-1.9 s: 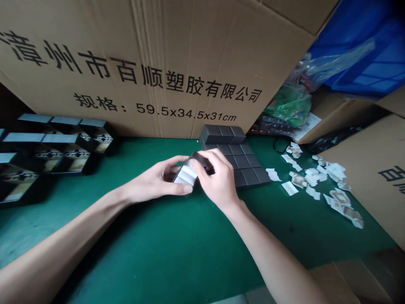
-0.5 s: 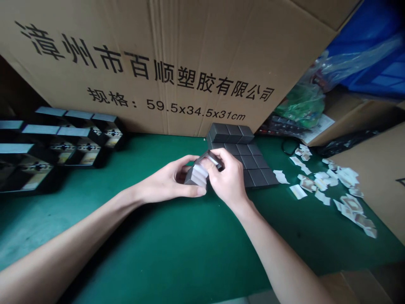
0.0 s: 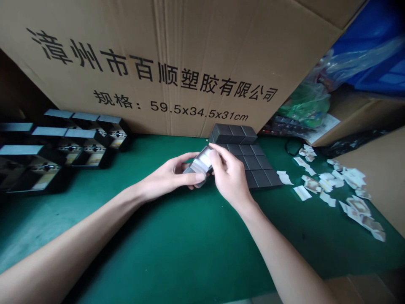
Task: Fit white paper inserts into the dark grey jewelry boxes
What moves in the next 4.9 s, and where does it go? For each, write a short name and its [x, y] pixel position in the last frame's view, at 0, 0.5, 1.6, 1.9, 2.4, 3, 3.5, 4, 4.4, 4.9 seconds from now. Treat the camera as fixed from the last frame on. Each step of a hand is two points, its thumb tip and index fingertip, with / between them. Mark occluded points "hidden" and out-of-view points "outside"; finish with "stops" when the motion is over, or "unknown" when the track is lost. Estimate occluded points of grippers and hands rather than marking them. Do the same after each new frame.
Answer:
left hand: [206, 177]/[205, 156] [199, 165]/[202, 151] [193, 162]/[204, 152] [195, 167]/[201, 151] [197, 168]/[199, 151] [200, 168]/[200, 153] [204, 174]/[199, 158] [198, 163]/[199, 157] [200, 161]/[200, 157] [201, 165]/[192, 156]
right hand: [212, 152]/[206, 146] [219, 145]/[210, 151] [221, 157]/[208, 145] [215, 164]/[208, 145] [213, 166]/[208, 145] [212, 167]/[207, 146] [206, 173]/[204, 150] [208, 171]/[204, 149] [208, 169]/[205, 149] [212, 161]/[209, 149]

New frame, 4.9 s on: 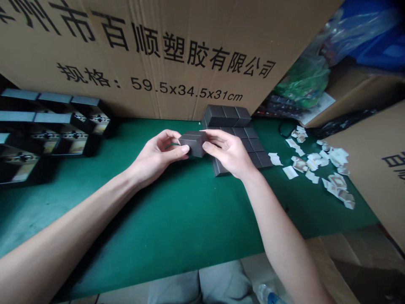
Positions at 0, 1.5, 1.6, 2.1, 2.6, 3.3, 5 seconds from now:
dark grey jewelry box: [193, 144] [254, 122] [253, 122] [253, 118] stops
left hand: [191, 150]/[182, 141] [188, 147]/[185, 149] [188, 148]/[186, 150] [188, 147]/[186, 149] [189, 147]/[186, 150] [190, 149]/[185, 153] [178, 159]/[158, 161]
right hand: [202, 146]/[199, 133] [252, 127]/[255, 128] [252, 127]/[252, 129] [249, 130]/[249, 126] [249, 130]/[249, 124] [256, 128]/[253, 132] outside

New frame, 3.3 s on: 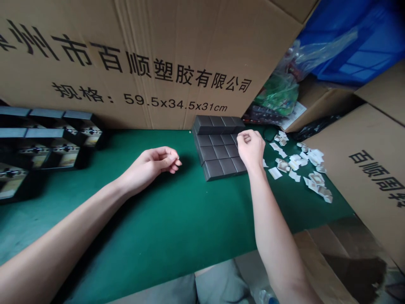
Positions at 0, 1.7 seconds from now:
left hand: [181, 157]/[177, 161] [171, 167]/[151, 170]
right hand: [241, 135]/[239, 139] outside

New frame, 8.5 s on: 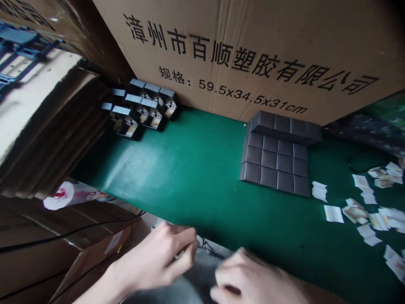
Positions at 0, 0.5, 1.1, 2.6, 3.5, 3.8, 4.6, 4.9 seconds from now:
dark grey jewelry box: [128, 123] [128, 123] [198, 168] [208, 138] [216, 142] [216, 137] [227, 164] [226, 162]
white paper insert: [320, 191] [320, 191] [320, 191] [319, 187] [240, 174] [230, 180] [229, 177] [227, 172]
left hand: [181, 240]/[174, 253] [137, 146]/[130, 132] [196, 194]/[202, 177] [213, 131]/[213, 125] [219, 138]/[222, 131] [217, 144]/[221, 130] [226, 177]/[241, 153] [226, 175]/[239, 154]
right hand: [219, 281]/[238, 290] [205, 199]/[217, 216] [213, 198]/[226, 217] [308, 177]/[322, 178] [249, 174]/[244, 167] [232, 184]/[229, 176] [229, 189]/[226, 177] [229, 184]/[222, 174]

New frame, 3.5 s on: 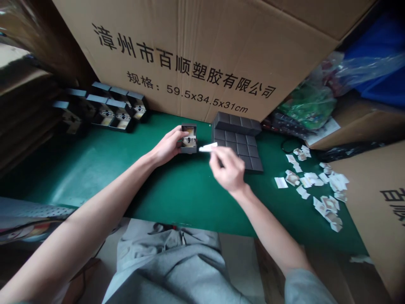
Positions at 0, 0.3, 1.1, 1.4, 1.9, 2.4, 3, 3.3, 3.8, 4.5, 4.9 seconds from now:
dark grey jewelry box: [189, 139] [188, 135] [199, 153] [199, 152] [198, 153] [199, 153] [198, 152] [197, 152] [197, 152] [197, 152] [201, 154]
white paper insert: [208, 148] [202, 154] [200, 151] [199, 150] [197, 152] [198, 155] [197, 153] [198, 152] [199, 152] [199, 153] [203, 155]
left hand: [190, 133]/[192, 129] [189, 138]/[191, 128] [199, 161]/[209, 143] [199, 161]/[208, 144] [199, 160]/[207, 147] [199, 162]/[207, 148] [199, 162]/[202, 152] [197, 161]/[201, 152] [198, 162]/[203, 150] [201, 154]/[204, 148] [203, 164]/[209, 149]
right hand: [218, 157]/[212, 149] [205, 167]/[202, 158] [204, 172]/[199, 158] [203, 169]/[196, 159] [203, 168]/[197, 163] [204, 168]/[198, 167] [201, 168]/[193, 163] [202, 168]/[194, 163] [203, 165]/[196, 162] [209, 158]/[208, 161] [211, 157]/[208, 162]

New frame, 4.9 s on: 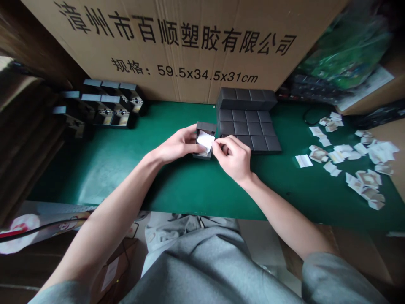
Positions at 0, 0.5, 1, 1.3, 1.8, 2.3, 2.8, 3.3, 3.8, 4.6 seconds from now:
left hand: [208, 151]/[213, 134] [209, 155]/[212, 138] [208, 152]/[214, 135] [208, 153]/[214, 133] [207, 152]/[212, 133] [208, 151]/[211, 135] [208, 151]/[209, 136] [206, 151]/[212, 132] [202, 151]/[212, 132] [203, 154]/[209, 142]
right hand: [216, 142]/[214, 148] [213, 145]/[212, 148] [214, 143]/[213, 149] [216, 143]/[214, 148] [215, 146]/[212, 149] [214, 147]/[209, 144] [212, 148]/[207, 143] [213, 148]/[207, 145] [207, 154]/[200, 148] [202, 157]/[199, 141]

